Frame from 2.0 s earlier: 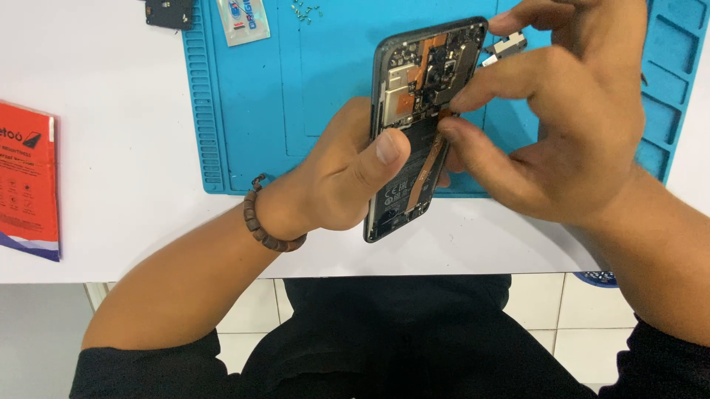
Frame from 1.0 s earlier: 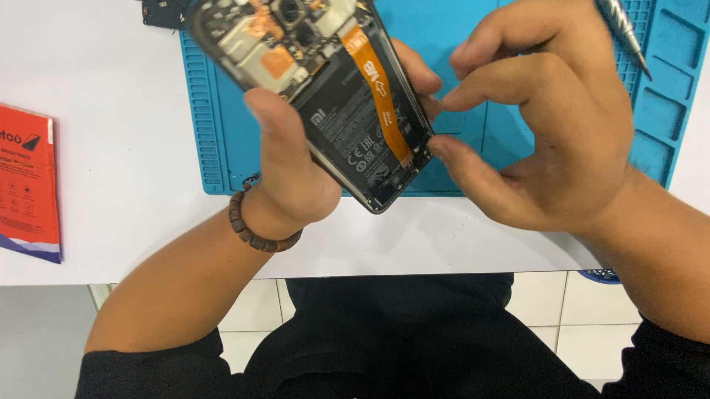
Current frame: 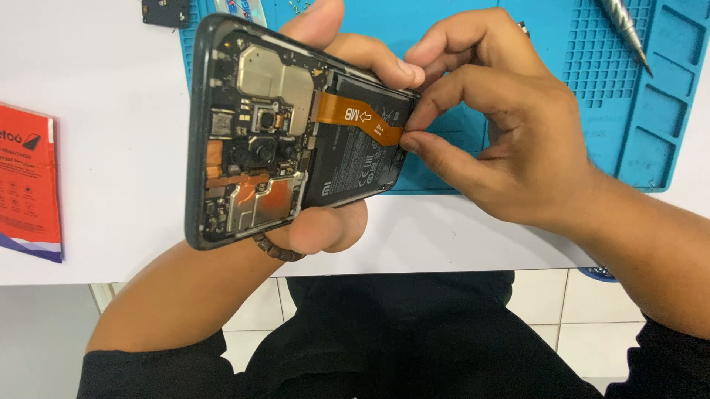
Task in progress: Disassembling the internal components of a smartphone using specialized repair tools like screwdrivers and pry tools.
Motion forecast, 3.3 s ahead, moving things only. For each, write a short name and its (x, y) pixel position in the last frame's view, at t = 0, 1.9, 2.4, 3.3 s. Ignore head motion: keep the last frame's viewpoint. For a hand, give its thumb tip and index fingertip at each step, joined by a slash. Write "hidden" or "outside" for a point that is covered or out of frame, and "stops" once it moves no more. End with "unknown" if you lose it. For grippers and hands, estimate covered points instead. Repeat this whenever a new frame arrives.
opened smartphone: (305, 133) (275, 71) (305, 82) (291, 76)
orange flex cable: (358, 116) (442, 13) stops
left hand: (297, 245)/(320, 13) (203, 68)/(364, 21) (256, 72)/(374, 49) (337, 128)/(267, 116)
right hand: (405, 134)/(412, 128) (462, 93)/(467, 37) (382, 194)/(383, 137) (379, 165)/(382, 132)

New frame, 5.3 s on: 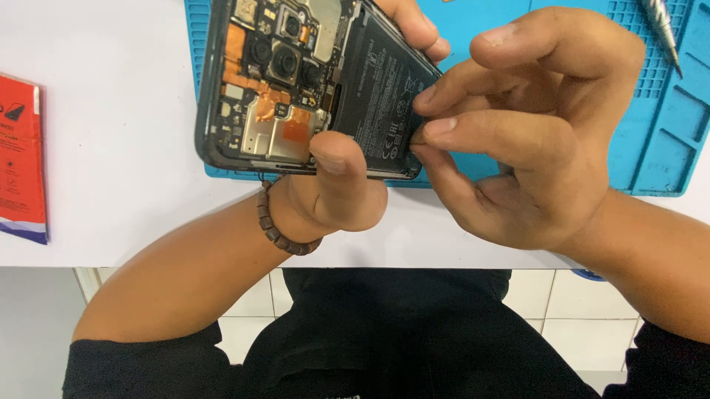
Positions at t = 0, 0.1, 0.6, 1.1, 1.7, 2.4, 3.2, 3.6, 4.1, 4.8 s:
opened smartphone: (331, 89) (329, 87) (315, 51) (321, 59) (309, 51) (291, 58) (293, 13) (470, 61) (402, 137) (398, 149)
left hand: (354, 129)/(373, 117) (348, 130)/(377, 104) (352, 112)/(336, 79) (283, 90)/(443, 37) (311, 87)/(390, 38) (280, 102)/(364, 45) (221, 124)/(246, 107) (337, 190)/outside (443, 114)/(452, 47) (441, 169)/(421, 78)
right hand: (427, 115)/(444, 126) (434, 115)/(438, 128) (458, 132)/(451, 157) (462, 140)/(451, 125) (450, 115)/(447, 127) (447, 151)/(443, 158) (530, 73)/(566, 42) outside (464, 63)/(461, 42) (445, 84)/(451, 54)

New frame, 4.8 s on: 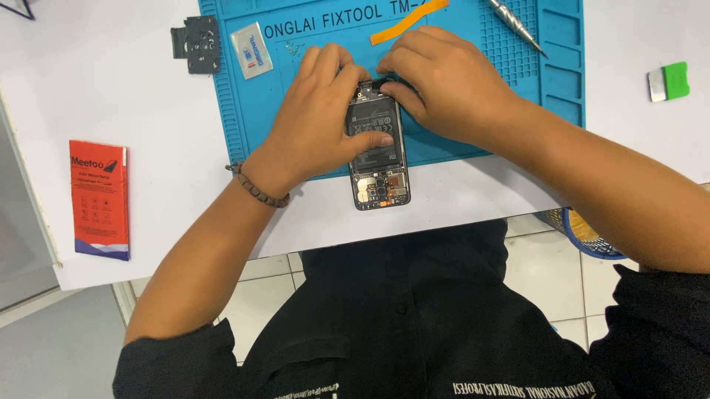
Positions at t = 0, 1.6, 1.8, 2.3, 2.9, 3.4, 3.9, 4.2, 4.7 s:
metal tweezers: hidden (597, 48) (549, 113) (467, 106) (458, 89) (451, 85) (423, 112) (403, 99) (391, 98)
left hand: (398, 142)/(368, 86) (381, 96)/(365, 105) (376, 96)/(361, 108) (382, 92)/(365, 105) (386, 103)/(374, 104) (382, 93)/(365, 102) (382, 90)/(373, 97) (381, 94)/(373, 96) (378, 95)/(381, 92)
right hand: (388, 88)/(386, 69) (548, 30)/(524, 59) (510, 69)/(490, 70) (459, 147)/(437, 77) (457, 97)/(446, 79) (456, 96)/(456, 75) (431, 112)/(430, 105) (407, 100)/(404, 97) (401, 98)/(401, 95)

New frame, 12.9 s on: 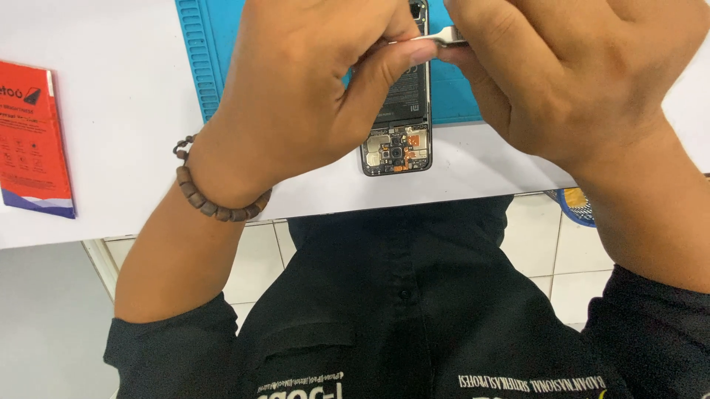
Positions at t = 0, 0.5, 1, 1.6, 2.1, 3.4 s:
metal tweezers: (442, 37) outside (435, 16) (415, 96) (404, 97) (403, 97)
left hand: (425, 37)/(392, 63) (180, 78)/(164, 137) (199, 71)/(201, 59) (369, 40)/(349, 50) (370, 38)/(363, 39) (351, 22)/(350, 53)
right hand: (432, 60)/outside (525, 1)/outside (448, 19)/outside (420, 77)/(412, 59) (426, 76)/(388, 54) (422, 73)/(390, 54)

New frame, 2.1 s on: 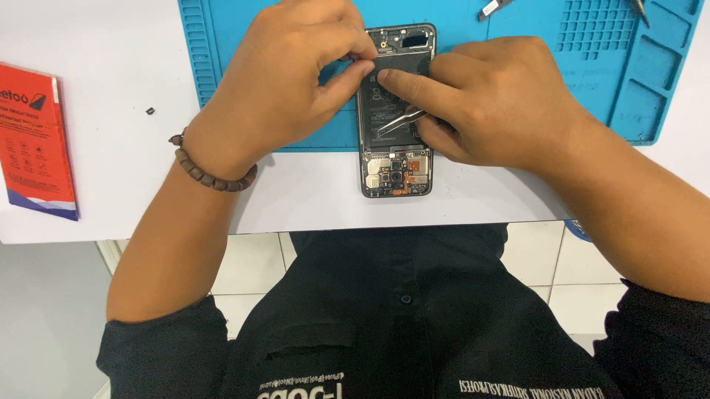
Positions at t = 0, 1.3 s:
left hand: (372, 62)/(365, 64) (353, 45)/(350, 77)

